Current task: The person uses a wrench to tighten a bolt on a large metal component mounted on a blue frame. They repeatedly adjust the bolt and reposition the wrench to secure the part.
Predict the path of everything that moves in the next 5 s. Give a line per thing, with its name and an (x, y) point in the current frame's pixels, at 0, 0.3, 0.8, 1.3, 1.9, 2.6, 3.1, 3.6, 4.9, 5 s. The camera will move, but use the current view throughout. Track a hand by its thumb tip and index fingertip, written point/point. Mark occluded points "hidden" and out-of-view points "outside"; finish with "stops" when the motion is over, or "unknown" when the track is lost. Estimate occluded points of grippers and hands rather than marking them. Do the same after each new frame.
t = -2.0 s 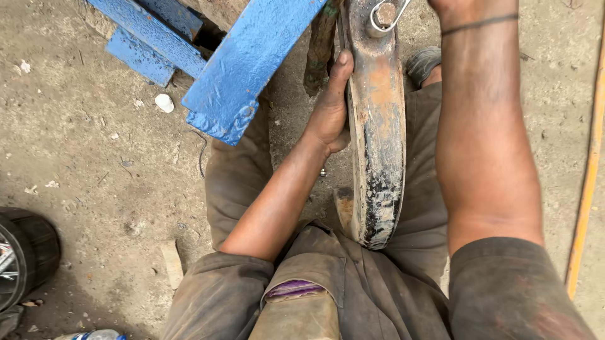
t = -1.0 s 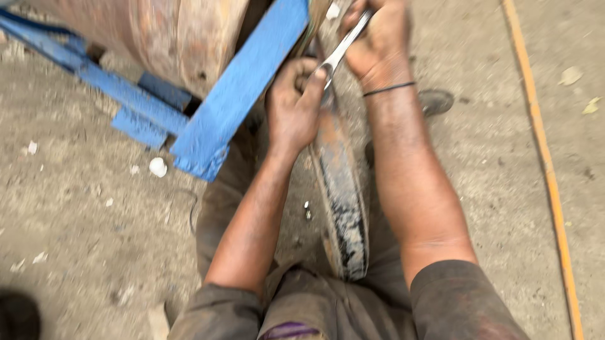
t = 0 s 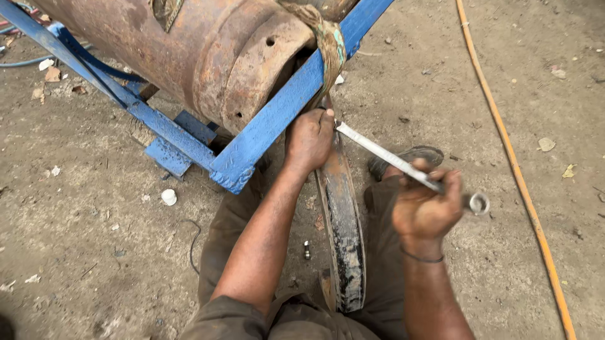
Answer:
silver double-ended ring wrench: (406, 166) (413, 157) (410, 113) (416, 173) (394, 188) (405, 178) (364, 139) (335, 111) (398, 114) (424, 130)
curved rusty metal arm: (339, 203) (342, 199) (343, 196) (345, 205) (349, 200) (349, 198) (349, 195) (347, 195) (342, 187) (342, 187)
left hand: (329, 113)/(331, 130) (330, 111)/(330, 131) (330, 116)/(332, 120) (331, 119)/(332, 130) (335, 117)/(334, 116) (335, 118)/(340, 127) (335, 123)/(332, 125) (329, 132)/(332, 125) (329, 136)/(324, 117) (327, 135)/(322, 119)
right hand: (460, 170)/(438, 175) (490, 165)/(464, 176) (474, 84)/(461, 96) (493, 181)/(468, 197) (439, 222)/(420, 224) (467, 199)/(445, 200) unknown

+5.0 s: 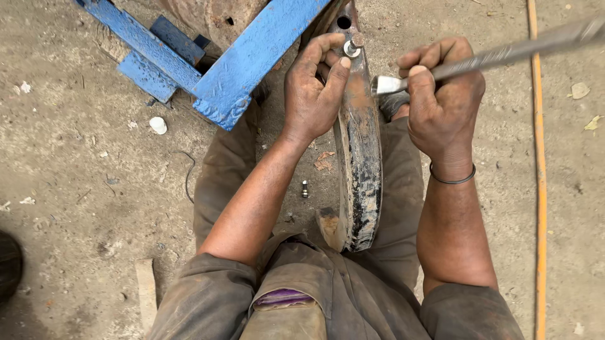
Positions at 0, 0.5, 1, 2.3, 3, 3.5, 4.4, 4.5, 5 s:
silver double-ended ring wrench: (487, 59) (446, 144) (368, 150) outside outside (446, 105) outside outside (460, 57)
hex bolt with washer: (354, 44) (350, 49) hidden hidden hidden (365, 40) (362, 33) (362, 32) (364, 39)
curved rusty metal arm: (361, 128) (361, 128) (350, 143) (364, 148) (365, 150) (365, 144) (368, 144) (369, 149) (365, 150)
left hand: (345, 62)/(340, 38) (346, 19)/(351, 35) (351, 26)/(344, 60) (359, 52)/(351, 43) (358, 35)/(359, 38) (360, 26)/(355, 43) (358, 27)/(354, 49) (363, 26)/(359, 39) (356, 29)/(351, 56)
right hand: (421, 61)/(421, 67) (415, 87)/(391, 81) (342, 121)/(346, 104) (339, 3)/outside outside (415, 64)/(393, 52) outside outside (453, 24)/(417, 32)

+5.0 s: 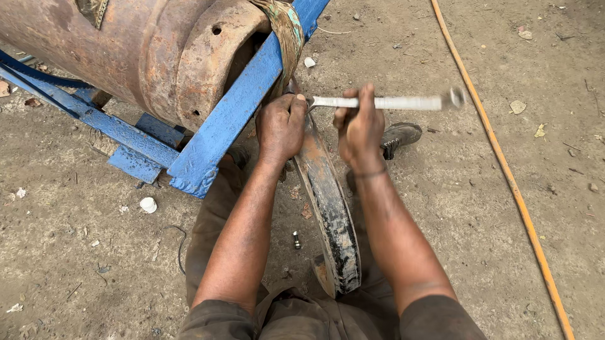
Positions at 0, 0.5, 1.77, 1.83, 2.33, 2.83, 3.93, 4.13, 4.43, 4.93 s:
silver double-ended ring wrench: (384, 103) (380, 76) (405, 216) (405, 216) (403, 218) (400, 219) (409, 213) (423, 182) (403, 150) (393, 131)
hex bolt with washer: (308, 102) (306, 114) (297, 121) (298, 122) hidden hidden (303, 160) (287, 172) (282, 184) (293, 177)
left hand: (300, 96)/(302, 116) (307, 104)/(305, 101) (311, 119)/(299, 112) (310, 123)/(300, 115) (306, 119)/(301, 130) (314, 124)/(315, 123) (304, 166)/(299, 163) (285, 170)/(284, 170) (277, 185)/(281, 181) (289, 180)/(292, 173)
right hand: (371, 82)/(347, 91) (389, 65)/(369, 75) (398, 208)/(389, 214) (398, 208)/(388, 214) (395, 210)/(385, 216) (393, 212)/(384, 219) (399, 205)/(388, 213) (402, 189)/(391, 195) (384, 161)/(375, 172) (364, 149)/(359, 155)

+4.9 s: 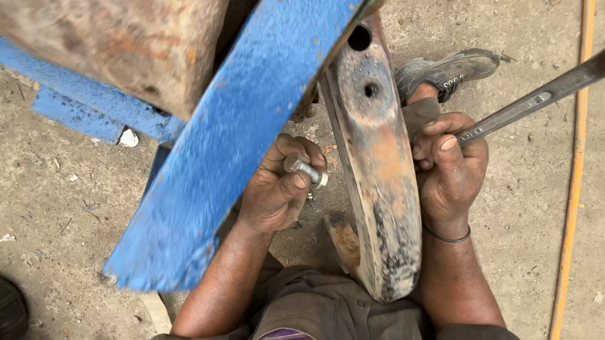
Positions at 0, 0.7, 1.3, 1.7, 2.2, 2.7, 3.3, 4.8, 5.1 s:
silver double-ended ring wrench: (525, 106) (392, 263) (440, 206) (456, 179) (430, 166) (413, 168) (403, 175) (400, 178) (398, 176)
hex bolt with washer: (305, 170) (341, 208) (379, 248) (335, 73) (349, 62) (360, 73) (354, 85) hidden hidden
curved rusty metal arm: (383, 161) (383, 161) (383, 161) (383, 161) (357, 176) (351, 163) (346, 174) stops
left hand: (298, 179)/(303, 156) (392, 278)/(383, 267) (376, 258)/(387, 245) (347, 96)/(334, 50) (352, 77)/(350, 47) (367, 91)/(358, 42) (374, 89)/(361, 69) (366, 92)/(358, 88) (362, 82)/(347, 84)
right hand: (446, 131)/(428, 129) (383, 272)/(399, 217) (392, 248)/(402, 224) (420, 213)/(417, 201) (400, 200)/(399, 193) (397, 201)/(393, 193) (389, 201)/(384, 195) stops

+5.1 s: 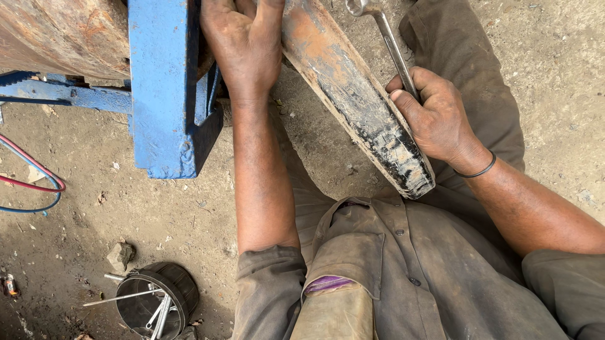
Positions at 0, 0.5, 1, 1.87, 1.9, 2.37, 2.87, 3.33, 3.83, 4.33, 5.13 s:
silver double-ended ring wrench: (399, 64) (399, 63) (400, 59) (395, 46) (395, 45) outside outside outside outside outside outside
curved rusty metal arm: (340, 83) (338, 83) (337, 82) (325, 81) (324, 81) (300, 90) (288, 96) (275, 99) (292, 86) (295, 94) (304, 97)
right hand: (395, 92)/(392, 92) (395, 90)/(391, 91) (395, 88)/(392, 89) (393, 85)/(389, 85) (393, 85)/(389, 85) (412, 47)/(409, 41) (434, 4)/(421, 18) outside unknown

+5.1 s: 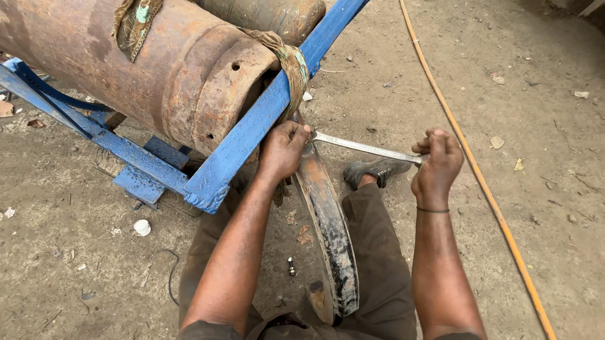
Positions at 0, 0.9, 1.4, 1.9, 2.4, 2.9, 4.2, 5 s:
silver double-ended ring wrench: (372, 150) (312, 214) (318, 209) (330, 204) (354, 191) hidden (323, 209) (300, 209)
curved rusty metal arm: (325, 210) (330, 207) (329, 201) (325, 200) (330, 196) (334, 194) (336, 203) (328, 205)
right hand: (440, 136)/(433, 138) (298, 302)/(299, 292) (331, 264)/(331, 240) (340, 236)/(335, 212) (369, 214)/(359, 204) unknown

